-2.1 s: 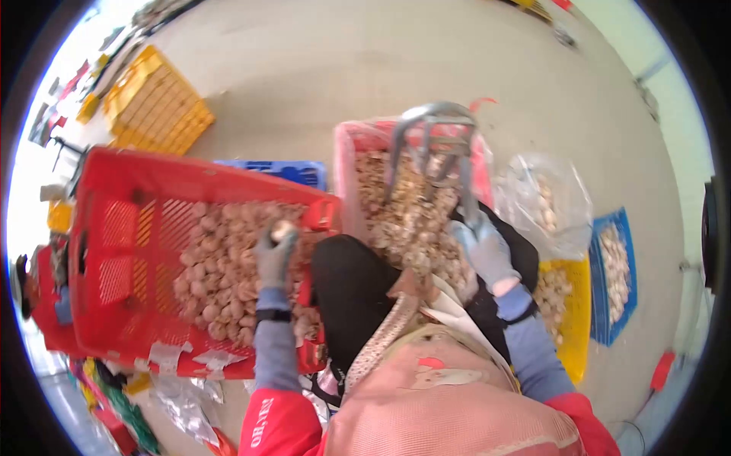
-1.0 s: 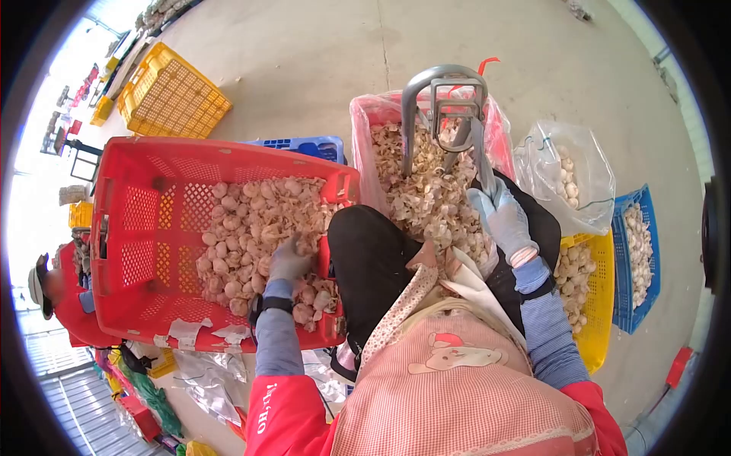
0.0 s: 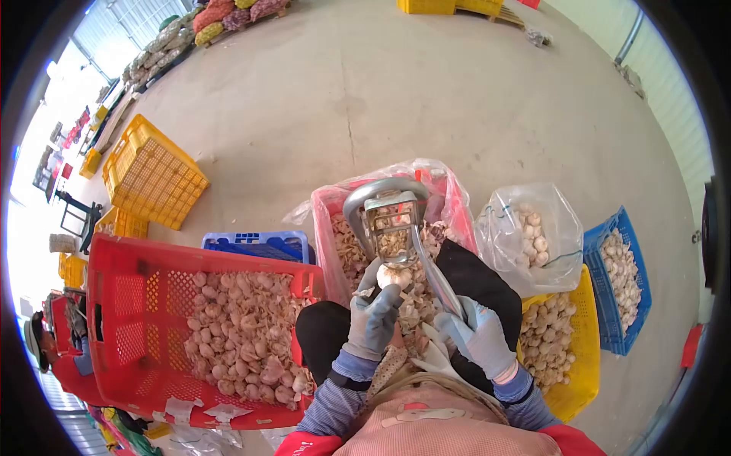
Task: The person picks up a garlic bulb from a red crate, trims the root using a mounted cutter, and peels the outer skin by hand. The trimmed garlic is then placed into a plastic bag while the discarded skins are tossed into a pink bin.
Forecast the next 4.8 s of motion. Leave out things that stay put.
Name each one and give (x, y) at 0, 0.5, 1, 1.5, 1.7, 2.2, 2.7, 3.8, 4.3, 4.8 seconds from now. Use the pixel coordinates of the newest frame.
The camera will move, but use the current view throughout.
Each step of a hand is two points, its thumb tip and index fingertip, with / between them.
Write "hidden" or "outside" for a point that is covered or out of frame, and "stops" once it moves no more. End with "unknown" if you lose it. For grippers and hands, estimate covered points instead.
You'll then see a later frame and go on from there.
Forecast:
garlic bulb: (394, 277) (395, 274) (399, 276) (398, 274) (389, 284) (526, 328) hidden hidden hidden hidden
garlic bulb: hidden hidden hidden hidden hidden hidden hidden (395, 275) (394, 271) (406, 332)
left hand: (392, 289)/(385, 260) (391, 280)/(393, 259) (381, 286)/(400, 267) (378, 281)/(400, 264) (363, 291)/(389, 274) (350, 345)/(355, 329) (268, 355)/(258, 335) (397, 291)/(387, 259) (399, 284)/(392, 259) (415, 343)/(407, 318)
right hand: (442, 317)/(445, 310) (436, 306)/(443, 297) (453, 321)/(449, 320) (435, 306)/(449, 294) (432, 299)/(445, 280) (520, 328)/(520, 309) (494, 307)/(499, 286) (436, 315)/(441, 306) (430, 306)/(445, 295) (424, 334)/(409, 325)

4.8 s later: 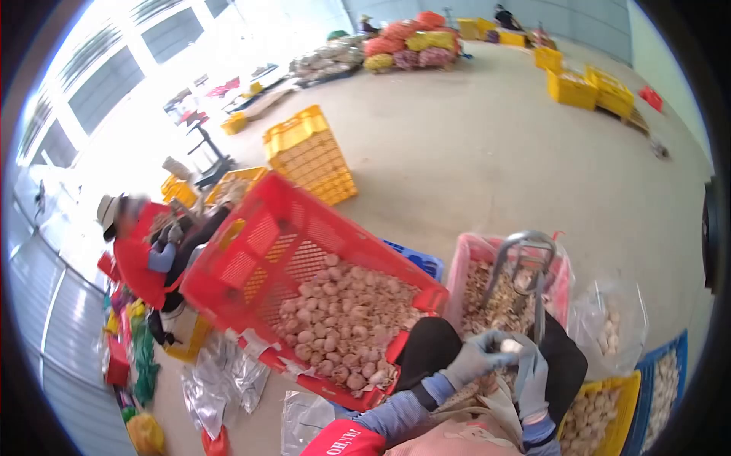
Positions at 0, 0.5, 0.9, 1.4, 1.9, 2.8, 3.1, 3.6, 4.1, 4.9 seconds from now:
garlic bulb: (511, 347) (536, 370) (495, 346) (512, 309) (591, 309) hidden hidden hidden hidden hidden
garlic bulb: hidden hidden hidden hidden hidden hidden hidden (427, 307) (498, 335) (495, 334)
garlic bulb: hidden hidden hidden hidden hidden hidden hidden (417, 353) (488, 373) (482, 367)
metal cutter lever: (539, 315) (539, 315) (539, 315) (550, 307) (547, 303) (543, 297) (544, 299) (546, 299) (539, 312) (539, 312)
left hand: (511, 359)/(511, 340) (517, 369)/(518, 335) (496, 354)/(497, 333) (517, 312)/(514, 307) (592, 318)/(589, 304) (376, 361)/(365, 346) (375, 353)/(363, 345) (424, 305)/(439, 300) (482, 334)/(508, 339) (494, 340)/(499, 328)
right hand: (526, 347)/(515, 342) (551, 353)/(531, 367) (518, 365)/(526, 356) (551, 328)/(542, 335) (521, 334)/(533, 324) (531, 326)/(530, 325) (531, 326)/(530, 326) (534, 332)/(535, 331) (499, 345)/(508, 326) (519, 350)/(529, 329)

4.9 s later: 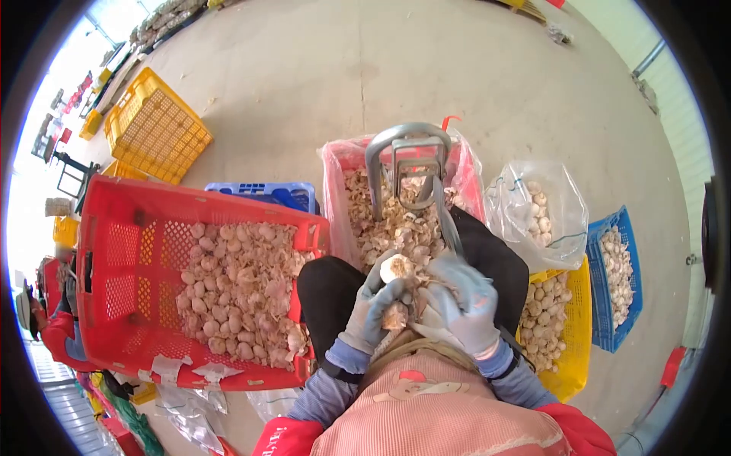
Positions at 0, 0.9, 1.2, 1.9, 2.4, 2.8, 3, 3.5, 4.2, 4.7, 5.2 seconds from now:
garlic bulb: (396, 269) (409, 223) (411, 230) (401, 219) (426, 278) (441, 305) (443, 311) (426, 310) (450, 313) (568, 241) hidden
garlic bulb: (394, 316) (408, 263) (406, 275) (412, 253) (414, 319) (416, 335) (417, 341) (411, 348) (405, 337) (401, 330) (435, 310)
left hand: (396, 281)/(399, 257) (414, 225)/(410, 213) (409, 231)/(412, 219) (377, 207)/(406, 220) (411, 267)/(419, 281) (437, 300)/(439, 288) (434, 298)/(441, 290) (426, 316)/(418, 298) (408, 296)/(405, 285) (397, 288)/(408, 292) (424, 287)/(437, 270)
right hand: (435, 286)/(439, 258) (442, 252)/(454, 244) (438, 244)/(447, 234) (439, 247)/(450, 234) (419, 288)/(425, 265) (452, 283)/(439, 294) (457, 283)/(443, 294) (456, 292)/(448, 286) (449, 330)/(449, 299) (574, 253)/(549, 240) (424, 329)/(427, 310)

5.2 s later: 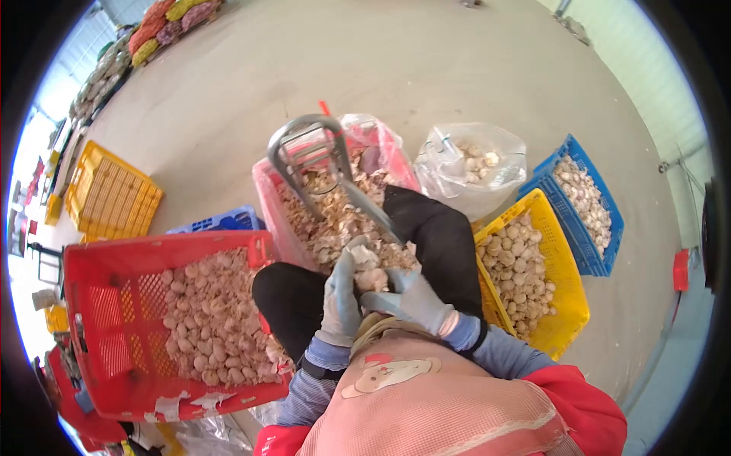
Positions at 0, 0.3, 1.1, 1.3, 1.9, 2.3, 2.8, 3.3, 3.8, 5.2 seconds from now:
garlic bulb: (370, 279) (361, 268) (353, 252) (346, 251) (345, 243) (354, 246) (416, 237) hidden hidden hidden
left hand: (346, 259)/(362, 242) (362, 277)/(347, 253) (360, 261)/(340, 230) (353, 259)/(343, 236) (344, 254)/(333, 237) (356, 263)/(335, 232) (339, 275)/(318, 244) (238, 321)/(231, 317) (219, 299)/(204, 304) (327, 260)/(331, 253)
right hand: (365, 300)/(367, 283) (373, 279)/(368, 249) (350, 231)/(348, 226) (349, 239)/(349, 228) (361, 246)/(361, 235) (376, 257)/(376, 243) (435, 248)/(431, 239) (480, 224)/(477, 217) (467, 227)/(462, 216) (355, 246)/(352, 248)

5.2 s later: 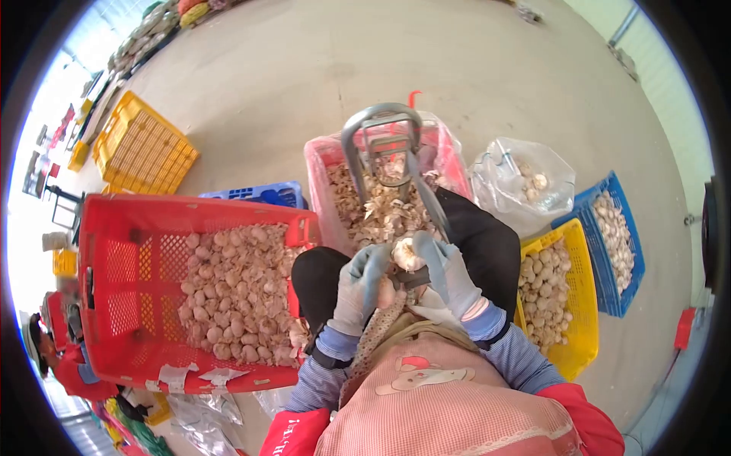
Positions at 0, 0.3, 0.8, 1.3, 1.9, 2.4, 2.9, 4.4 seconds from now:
garlic bulb: (408, 254) (413, 265) (393, 206) (395, 205) (395, 202) (402, 226) (429, 238) (394, 211)
garlic bulb: (385, 293) (407, 306) hidden hidden hidden (401, 263) hidden hidden
left hand: (386, 255)/(389, 248) (421, 276)/(414, 249) (403, 214)/(388, 193) (408, 208)/(392, 197) (410, 206)/(398, 197) (408, 236)/(398, 214) (426, 248)/(419, 235) (410, 212)/(399, 206)
right hand: (416, 246)/(409, 246) (431, 250)/(426, 240) (437, 226)/(439, 232) (445, 225)/(446, 227) (441, 235)/(448, 223) (430, 224)/(439, 209) (435, 226)/(434, 238) (457, 228)/(442, 236)

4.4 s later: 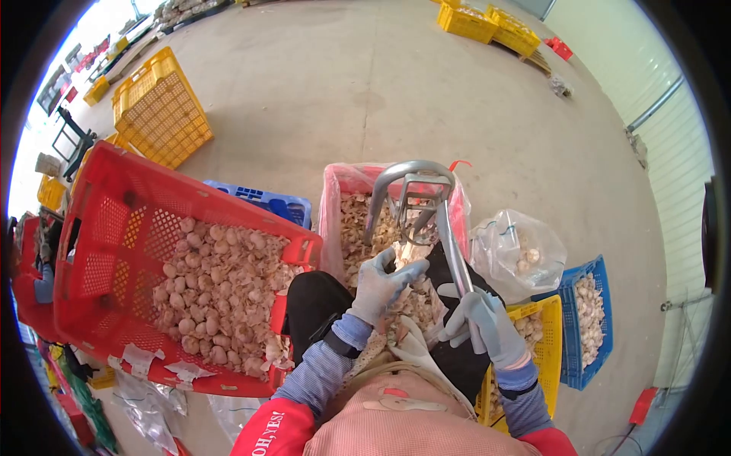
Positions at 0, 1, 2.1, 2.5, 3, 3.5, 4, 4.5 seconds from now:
garlic bulb: (407, 260) (413, 323) hidden hidden hidden hidden hidden hidden
garlic bulb: hidden (395, 329) (381, 336) (390, 330) (414, 334) (402, 288) (412, 260) (415, 254)
metal cutter lever: (456, 260) (440, 265) (440, 265) (440, 265) (440, 265) (440, 265) (450, 257) (453, 254)
clear plastic bag of garlic: (517, 254) (517, 254) (513, 257) (520, 270) (520, 261) stops
left hand: (423, 266)/(411, 256) (390, 289)/(393, 295) (385, 304)/(388, 308) (388, 294)/(396, 303) (390, 305)/(405, 289) (399, 301)/(404, 284) (408, 267)/(414, 265) (398, 254)/(416, 251)
right hand: (468, 294)/(448, 296) (409, 332)/(412, 307) (547, 269)/(550, 279) (553, 326)/(553, 324) (408, 349)/(423, 315) (441, 291)/(473, 254) (457, 286)/(445, 292) (462, 287)/(452, 288)

